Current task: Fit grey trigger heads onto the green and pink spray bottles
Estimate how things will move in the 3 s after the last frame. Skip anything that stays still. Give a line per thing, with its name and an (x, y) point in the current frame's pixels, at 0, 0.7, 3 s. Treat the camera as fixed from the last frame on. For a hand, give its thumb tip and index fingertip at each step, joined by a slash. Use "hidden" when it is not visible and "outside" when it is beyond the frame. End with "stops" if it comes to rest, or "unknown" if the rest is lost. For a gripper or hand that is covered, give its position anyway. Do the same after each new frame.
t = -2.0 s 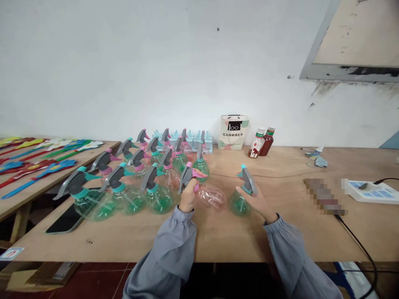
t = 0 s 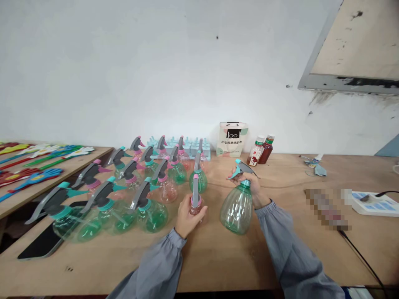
green spray bottle with grey trigger head: (238, 202) (231, 206) (273, 166)
right hand: (239, 178)/(234, 174) (234, 181)/(232, 179) (269, 166)/(279, 164)

